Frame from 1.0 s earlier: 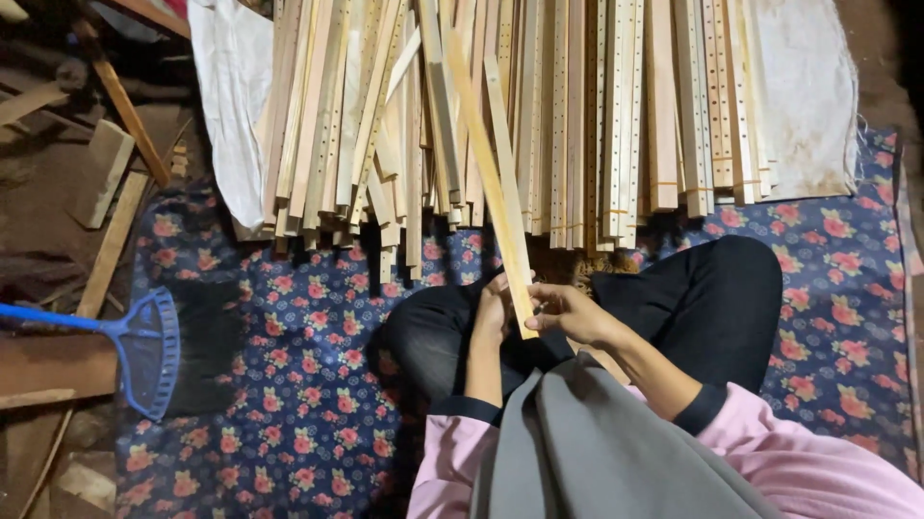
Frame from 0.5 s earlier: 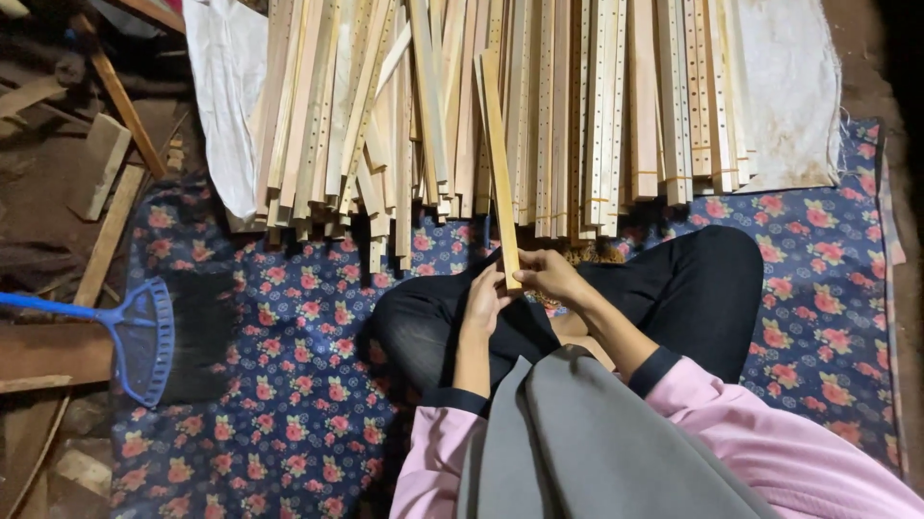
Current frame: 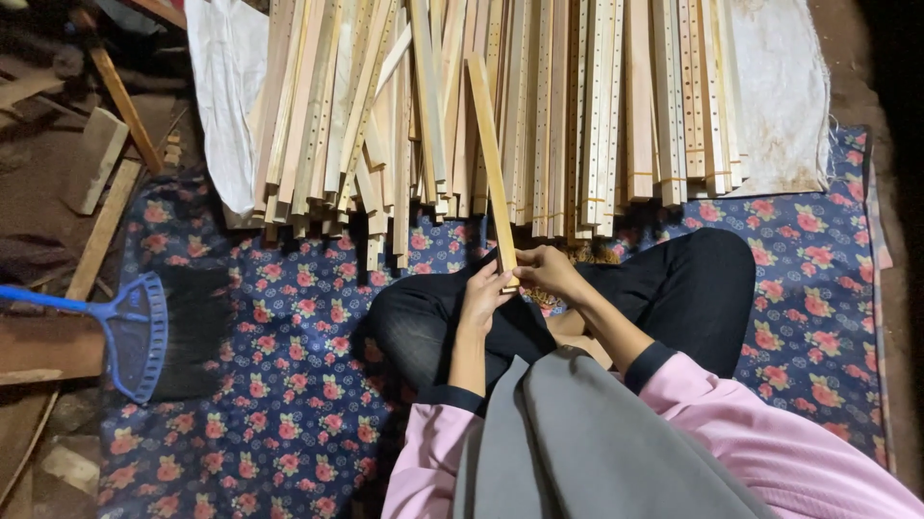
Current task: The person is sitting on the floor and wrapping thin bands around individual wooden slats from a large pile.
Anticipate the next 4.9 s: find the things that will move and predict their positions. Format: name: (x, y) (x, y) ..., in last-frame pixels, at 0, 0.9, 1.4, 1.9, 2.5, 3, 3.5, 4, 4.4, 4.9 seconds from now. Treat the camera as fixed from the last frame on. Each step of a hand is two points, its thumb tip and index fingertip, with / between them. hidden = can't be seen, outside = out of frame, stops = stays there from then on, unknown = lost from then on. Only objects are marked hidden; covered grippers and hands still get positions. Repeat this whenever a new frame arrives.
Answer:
bunch of pale wooden slats: (494, 173) (455, 295) (457, 321) (456, 324) (452, 328) (451, 333) (450, 337) (441, 343) (445, 339) (452, 338)
thin orange rubber band: hidden hidden hidden hidden hidden hidden hidden hidden (569, 299) (588, 277)
left hand: (511, 271)/(500, 258) (372, 456)/(385, 418) (470, 311)/(453, 282) (527, 296)/(511, 266) (524, 299)/(510, 271) (535, 279)/(518, 276) (538, 282)/(525, 294) (539, 287)/(523, 296) (542, 290)/(527, 298) (545, 296)/(531, 302)
right hand: (512, 274)/(510, 256) (507, 181)/(499, 180) (530, 248)/(557, 230) (545, 249)/(577, 221) (552, 247)/(566, 225) (548, 253)/(557, 236) (540, 314)/(542, 307) (560, 303)/(562, 292) (564, 299)/(569, 294) (593, 282)/(597, 262)

